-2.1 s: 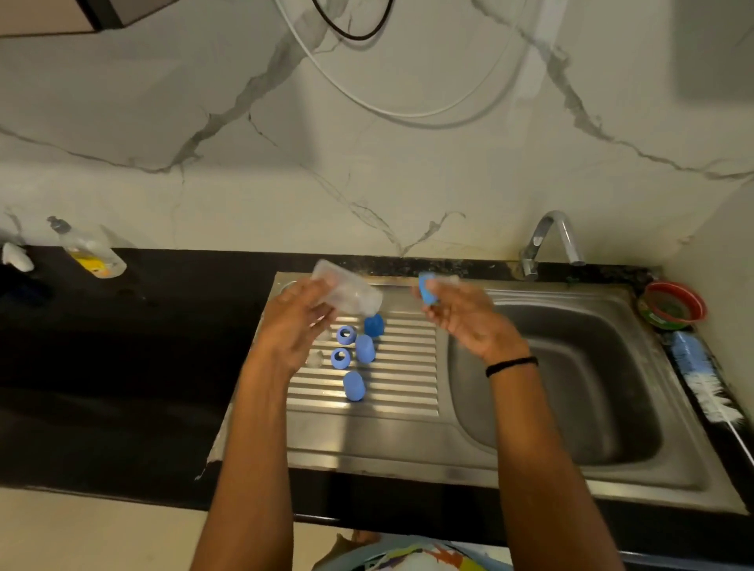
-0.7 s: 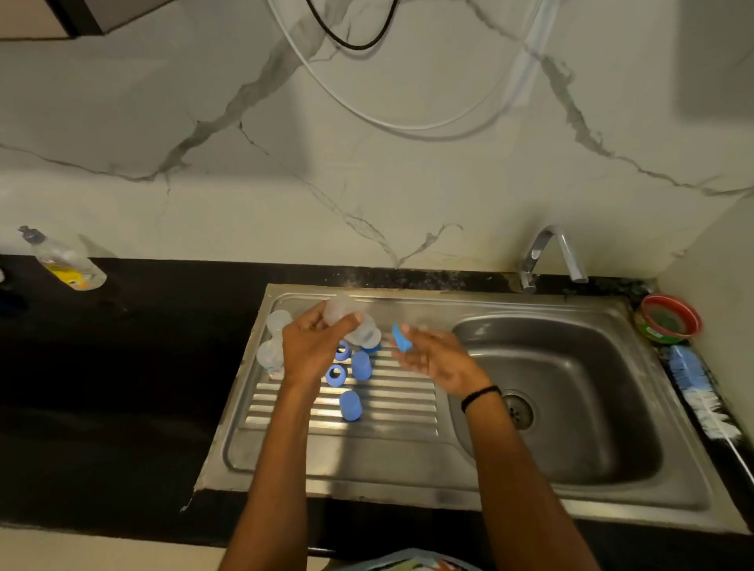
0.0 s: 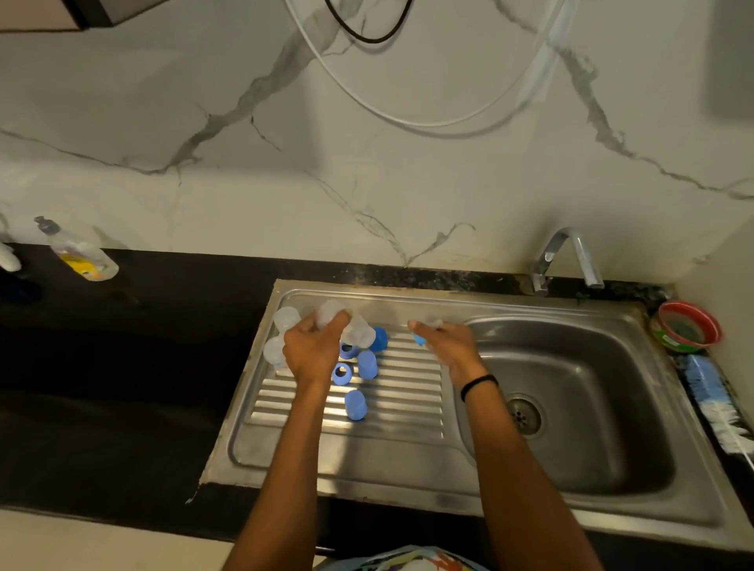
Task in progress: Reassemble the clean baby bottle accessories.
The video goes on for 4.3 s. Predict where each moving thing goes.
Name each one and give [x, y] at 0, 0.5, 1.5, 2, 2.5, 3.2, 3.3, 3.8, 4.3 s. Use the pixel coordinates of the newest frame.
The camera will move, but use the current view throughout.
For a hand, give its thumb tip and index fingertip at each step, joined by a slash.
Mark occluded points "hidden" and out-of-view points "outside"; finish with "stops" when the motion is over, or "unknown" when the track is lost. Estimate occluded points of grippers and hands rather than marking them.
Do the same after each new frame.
clear baby bottle: [345, 324] [347, 317] [346, 332] [343, 333] [338, 339] [334, 343] [334, 344] [336, 361] [292, 387]
sky-blue collar with nipple: [421, 336] [403, 317] [382, 332] [377, 334] [371, 338] [366, 346] [366, 342] [366, 354] [297, 353]
left hand: [350, 312]/[338, 318] [331, 305]/[327, 320] [333, 323]/[322, 330] [329, 326]/[326, 332] [325, 330]/[323, 336] [321, 336]/[316, 338] [321, 337]/[317, 340] [322, 355]/[325, 354] [293, 392]/[297, 385]
right hand: [411, 324]/[419, 333] [399, 328]/[399, 308] [379, 341]/[380, 323] [377, 330]/[376, 335] [369, 342]/[374, 337] [358, 340]/[366, 331] [357, 347]/[365, 329] [358, 346]/[360, 349] [342, 405]/[357, 388]

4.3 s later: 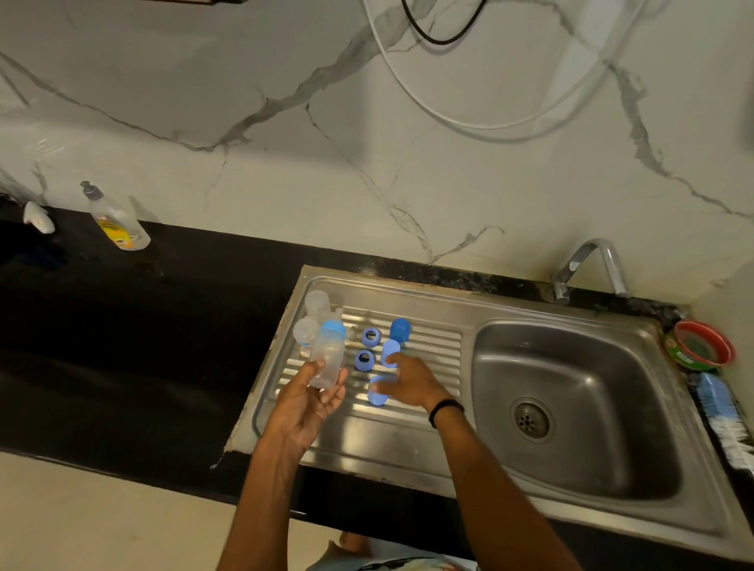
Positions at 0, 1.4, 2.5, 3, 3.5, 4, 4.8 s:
clear baby bottle: [326, 361] [378, 328] [379, 311] [343, 281] [363, 283] [365, 272] [352, 271]
sky-blue collar with nipple: [333, 330] [391, 296] [402, 288] [371, 287] [372, 317] [374, 305] [377, 286]
periwinkle bottle cap: [378, 391] [444, 315] [455, 285] [442, 291] [453, 281] stops
left hand: [329, 366]/[329, 361] [373, 313]/[380, 322] [378, 300]/[370, 307] [366, 275]/[328, 270] [375, 272]/[363, 272] [381, 272]/[363, 261] [372, 272]/[354, 264]
right hand: [369, 385]/[382, 371] [455, 293]/[447, 302] [450, 291]/[441, 297] [441, 281]/[439, 285] [453, 269]/[452, 269] [439, 270]/[443, 265] [444, 272]/[449, 269]

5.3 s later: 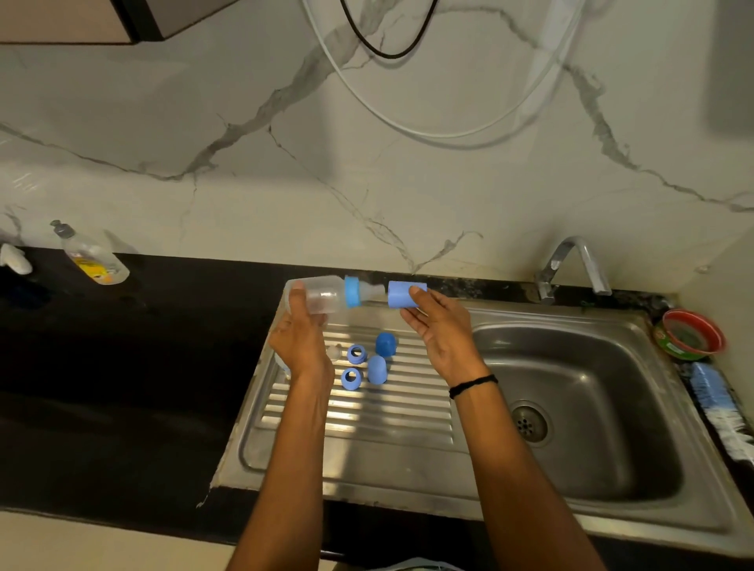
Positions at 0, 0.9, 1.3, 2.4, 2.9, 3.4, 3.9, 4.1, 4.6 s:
clear baby bottle: [316, 295] [330, 314] [332, 309] [343, 323] [355, 343] [336, 368] [298, 397] [284, 402] [276, 406]
sky-blue collar with nipple: [353, 292] [363, 314] [365, 309] [377, 325] [378, 321] [343, 345] [293, 382] [280, 387] [272, 393]
periwinkle bottle cap: [406, 294] [386, 314] [389, 309] [397, 328] [394, 308] [352, 326] [286, 364] [273, 369] [264, 377]
left hand: [307, 288]/[308, 297] [320, 304]/[319, 312] [325, 303]/[324, 311] [339, 320]/[331, 319] [344, 338]/[347, 339] [338, 378]/[330, 356] [282, 407]/[279, 378] [259, 427]/[265, 388] [252, 433]/[258, 395]
right hand: [412, 294]/[413, 289] [395, 330]/[396, 301] [396, 325]/[394, 295] [393, 338]/[395, 313] [389, 321]/[398, 293] [344, 354]/[350, 314] [283, 403]/[288, 360] [270, 410]/[276, 376] [263, 412]/[269, 380]

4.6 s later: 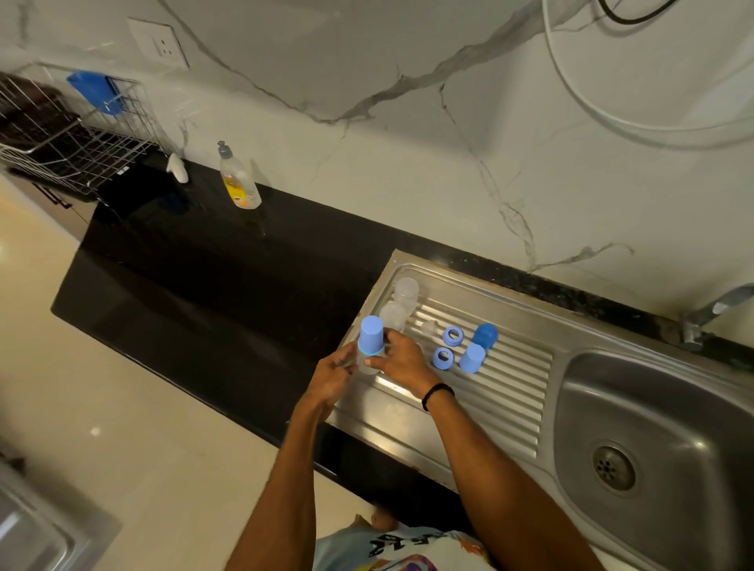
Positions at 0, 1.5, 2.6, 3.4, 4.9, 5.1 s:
clear baby bottle: [369, 360] [292, 332] [289, 325] stops
sky-blue collar with nipple: [371, 347] [290, 318] [283, 313] stops
periwinkle bottle cap: [371, 331] [286, 301] [275, 300] stops
periwinkle screw ring: [443, 358] [443, 358] [443, 358] [437, 359] [497, 343] [532, 312]
clear silicone nipple: hidden [409, 342] [409, 342] [420, 345] [466, 332] [468, 333]
left hand: [349, 378]/[360, 345] [280, 337]/[282, 310] [310, 358]/[297, 337] [422, 346]/[416, 346] [462, 314]/[461, 323] [467, 334]/[458, 340]
right hand: [364, 363]/[373, 336] [285, 328]/[293, 304] [332, 319]/[333, 311] [450, 351]/[446, 345] [511, 342]/[508, 342] [524, 336]/[518, 341]

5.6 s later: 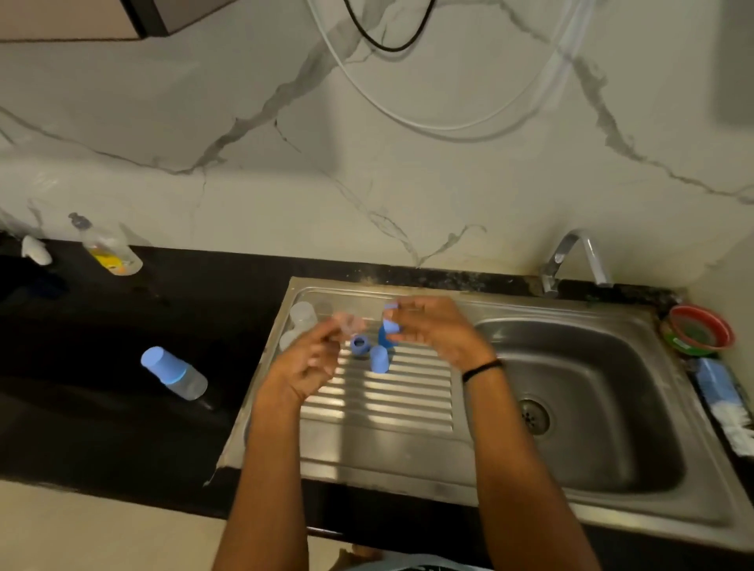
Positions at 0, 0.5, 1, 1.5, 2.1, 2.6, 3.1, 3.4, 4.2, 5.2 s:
periwinkle screw ring: [390, 319] [402, 321] [398, 299] [384, 305] [364, 311] [361, 310] [352, 312] [354, 311] [339, 312] [351, 330]
clear silicone nipple: [350, 324] [347, 346] [346, 317] [353, 305] [353, 318] [354, 312] [351, 315] [355, 312] [351, 315] [363, 322]
left hand: [350, 328]/[351, 330] [348, 333]/[346, 340] [350, 319]/[350, 317] [356, 307]/[356, 303] [361, 315]/[351, 320] [370, 321]/[357, 309] [362, 321]/[346, 309] [363, 320]/[337, 300] [337, 313]/[336, 305] [347, 325]/[354, 330]
right hand: [395, 319]/[393, 316] [395, 310]/[394, 318] [406, 298]/[395, 289] [390, 306]/[382, 292] [372, 315]/[364, 307] [375, 313]/[367, 311] [369, 319]/[357, 315] [365, 321]/[355, 314] [355, 317]/[352, 312] [378, 316]/[370, 312]

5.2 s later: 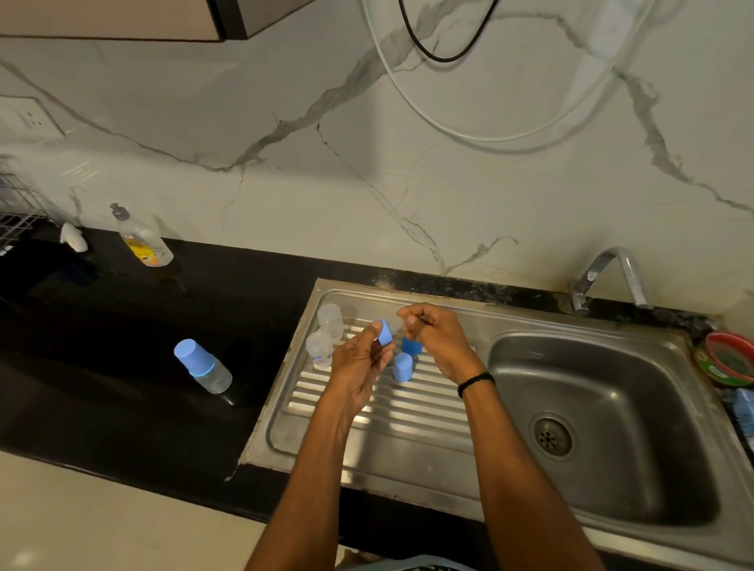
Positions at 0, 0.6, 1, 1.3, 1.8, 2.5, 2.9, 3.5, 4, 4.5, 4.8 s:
periwinkle screw ring: [383, 333] [376, 340] [383, 330] [383, 326] [453, 288] hidden hidden [445, 324] [460, 312] [504, 296] [558, 374]
clear silicone nipple: [396, 326] [390, 337] [401, 328] [399, 325] [455, 285] [448, 340] [444, 345] [455, 311] [475, 306] [509, 296] [575, 375]
clear baby bottle: [320, 348] [320, 348] [317, 343] [316, 342] [317, 299] [352, 341] [367, 352] [360, 329] [375, 322] [433, 302] [503, 347]
left hand: [379, 328]/[384, 333] [368, 330]/[385, 348] [337, 350]/[293, 336] [332, 350]/[313, 346] [307, 299]/[322, 306] [363, 325]/[352, 332] [371, 330]/[366, 336] [375, 319]/[363, 325] [379, 316]/[363, 313] [424, 294]/[427, 297] [507, 333]/[496, 339]
right hand: [410, 321]/[402, 316] [374, 350]/[376, 335] [382, 336]/[384, 325] [383, 330]/[385, 322] [460, 279]/[432, 277] [431, 328]/[433, 345] [428, 336]/[431, 349] [443, 310]/[444, 329] [455, 302]/[460, 323] [530, 296]/[504, 291] [545, 365]/[542, 381]

